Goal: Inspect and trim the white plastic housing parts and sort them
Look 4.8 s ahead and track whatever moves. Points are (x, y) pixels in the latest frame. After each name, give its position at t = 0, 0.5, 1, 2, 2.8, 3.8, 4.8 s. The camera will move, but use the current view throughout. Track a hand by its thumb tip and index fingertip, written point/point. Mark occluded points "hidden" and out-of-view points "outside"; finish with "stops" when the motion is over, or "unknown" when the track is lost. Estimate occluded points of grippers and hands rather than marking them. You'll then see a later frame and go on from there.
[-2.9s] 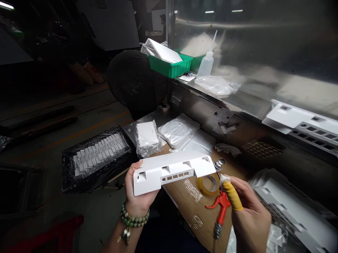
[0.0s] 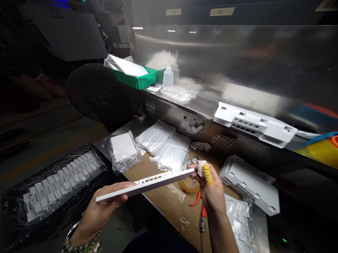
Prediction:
white plastic router housing: (147, 185) (156, 185) (166, 182) (144, 172) (124, 184) (116, 205) (120, 192)
small white wiping cloth: (201, 168) (197, 169) (209, 178) (126, 214) (170, 183) (151, 172) (186, 179)
left hand: (128, 194)/(133, 188) (135, 197)/(141, 191) (111, 171)/(134, 161) (131, 177)/(118, 157) (91, 201)/(106, 164) (110, 219)/(105, 182) (90, 193)/(109, 166)
right hand: (203, 166)/(197, 167) (200, 169)/(193, 173) (211, 174)/(204, 175) (127, 222)/(123, 215) (176, 185)/(171, 183) (154, 179)/(149, 174) (189, 181)/(191, 179)

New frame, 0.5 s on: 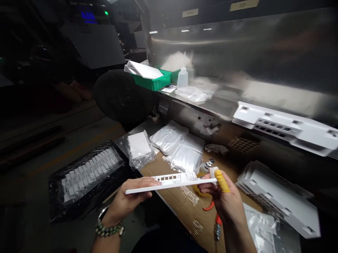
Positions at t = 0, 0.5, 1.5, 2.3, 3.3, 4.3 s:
white plastic router housing: (172, 183) (181, 181) (160, 170) (141, 179) (135, 197) (138, 186)
small white wiping cloth: (213, 172) (227, 183) (145, 206) (184, 183) (166, 170) (200, 181)
left hand: (152, 192)/(157, 187) (131, 166)/(150, 159) (148, 173)/(137, 153) (115, 190)/(127, 159) (130, 209)/(126, 175) (114, 183)/(128, 161)
right hand: (217, 172)/(209, 175) (230, 178)/(221, 179) (147, 214)/(142, 207) (190, 186)/(186, 183) (169, 178)/(165, 172) (203, 184)/(205, 181)

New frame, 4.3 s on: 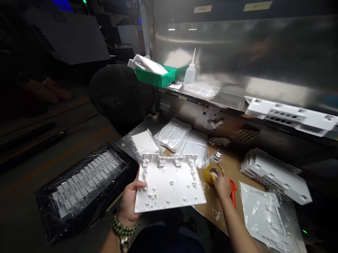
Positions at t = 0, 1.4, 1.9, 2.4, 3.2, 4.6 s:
white plastic router housing: (169, 183) (142, 234) (162, 218) (179, 203) (232, 194) (208, 169)
red air blow gun: (232, 190) (205, 251) outside hidden hidden (234, 186)
left hand: (147, 183)/(150, 160) (129, 242)/(134, 231) unknown
right hand: (217, 175)/(218, 172) outside outside unknown

